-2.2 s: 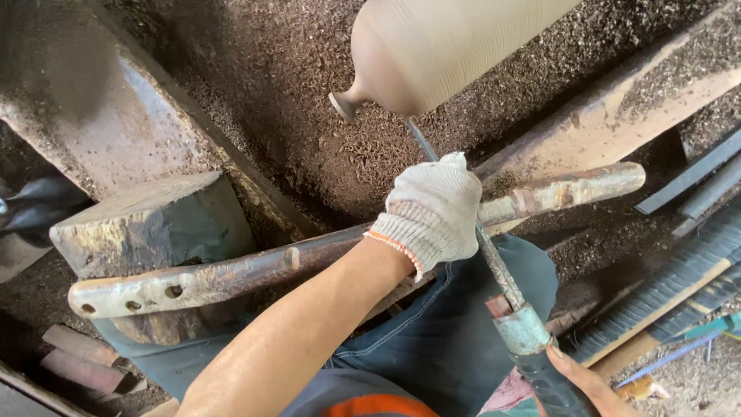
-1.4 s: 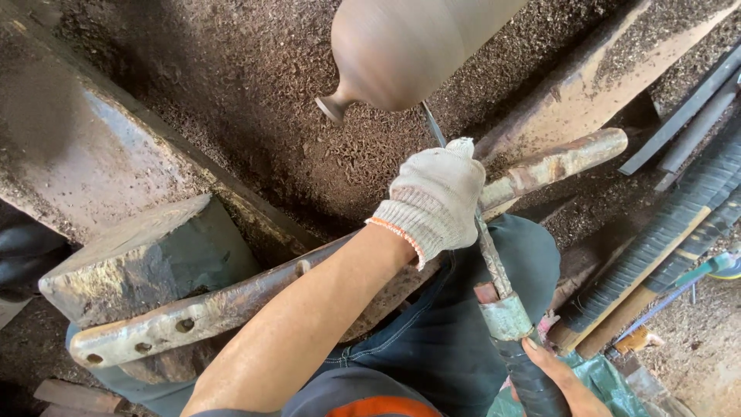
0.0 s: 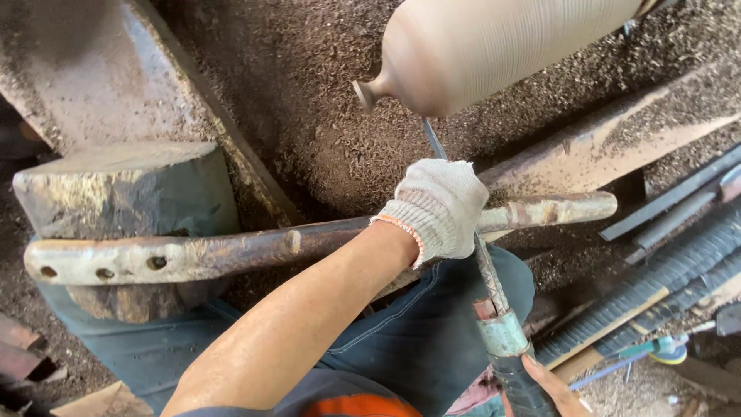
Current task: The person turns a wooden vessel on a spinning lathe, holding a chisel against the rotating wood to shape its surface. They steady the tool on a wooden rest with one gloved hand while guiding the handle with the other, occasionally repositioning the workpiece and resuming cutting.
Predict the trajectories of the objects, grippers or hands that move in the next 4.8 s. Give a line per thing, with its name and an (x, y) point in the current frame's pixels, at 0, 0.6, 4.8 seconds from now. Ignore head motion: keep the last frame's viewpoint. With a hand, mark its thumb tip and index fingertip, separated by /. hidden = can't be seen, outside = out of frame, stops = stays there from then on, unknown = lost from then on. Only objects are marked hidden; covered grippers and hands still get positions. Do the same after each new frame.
long chisel with black wrapped handle: (492, 287) (480, 296) (367, 254)
left hand: (466, 235)/(457, 217) (463, 242)/(460, 219) (363, 220)/(371, 182)
right hand: (526, 353)/(504, 374) outside/(497, 376) unknown

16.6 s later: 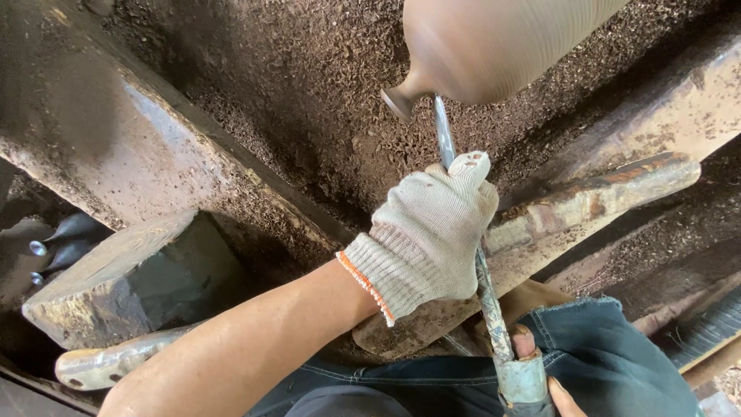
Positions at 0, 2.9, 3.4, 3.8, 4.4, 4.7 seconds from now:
long chisel with black wrapped handle: (489, 301) hidden hidden hidden (579, 289) (580, 294)
wooden tool rest bar with three holes: (504, 235) (504, 235) (421, 254) (401, 319) (312, 323) (312, 323)
left hand: (461, 257)/(467, 222) (443, 206)/(383, 134) (358, 267)/(352, 250) (381, 308)/(376, 269) (524, 239)/(543, 184) (516, 248)/(528, 195)

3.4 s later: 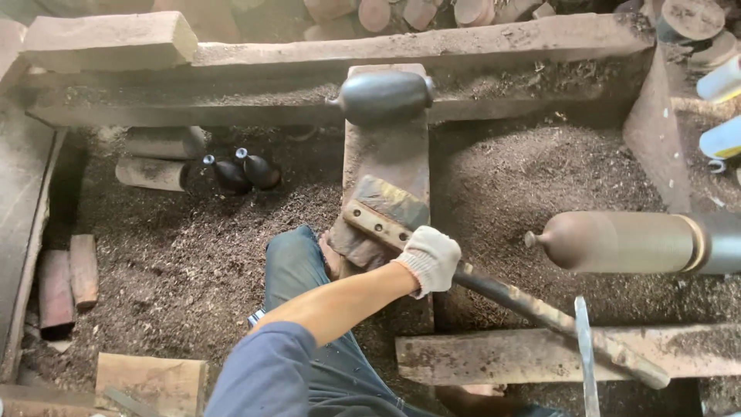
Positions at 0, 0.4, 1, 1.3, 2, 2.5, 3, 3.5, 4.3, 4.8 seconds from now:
long chisel with black wrapped handle: hidden hidden outside outside (541, 405) outside (544, 405) (534, 401) (545, 411) (552, 399)
wooden tool rest bar with three holes: (500, 292) (496, 300) (516, 252) stops
left hand: (444, 272)/(443, 263) (450, 300)/(470, 278) (538, 339)/(562, 323) (542, 333)/(559, 317) (555, 338)/(554, 323) (561, 336)/(557, 322) (554, 339)/(553, 324) (551, 340)/(553, 325) (558, 328)/(557, 316) (558, 328)/(554, 314)

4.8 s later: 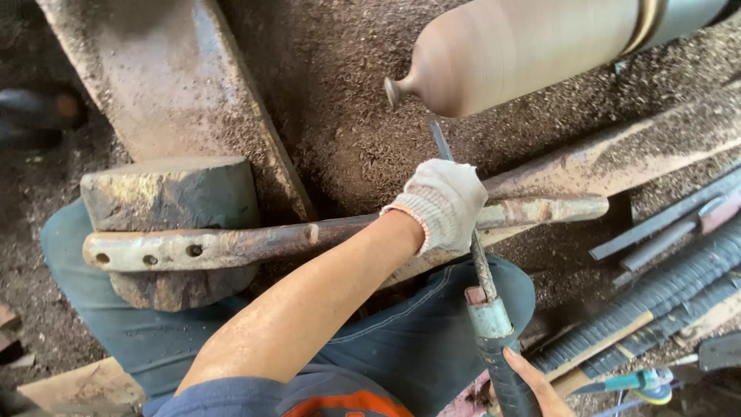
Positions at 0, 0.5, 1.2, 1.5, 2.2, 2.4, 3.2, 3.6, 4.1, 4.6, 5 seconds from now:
long chisel with black wrapped handle: (484, 276) (474, 284) (457, 297) (451, 292) (463, 278) (463, 278) (460, 284) (468, 275) (470, 265) (465, 268) (466, 276)
left hand: (456, 234)/(450, 215) (459, 238)/(455, 218) (446, 253)/(447, 225) (444, 241)/(446, 219) (443, 232)/(445, 213) (443, 234)/(442, 215) (447, 239)/(446, 216) (446, 233)/(451, 210) (444, 229)/(447, 208) (441, 226)/(446, 209) (438, 237)/(444, 214)
right hand: (514, 356)/(496, 363) outside/(486, 369) outside/(450, 377) outside/(445, 372) (469, 388)/(474, 368) (463, 390)/(479, 360) outside/(466, 369) (481, 377)/(470, 379) (492, 337)/(472, 375) (476, 387)/(486, 352) outside/(476, 369)

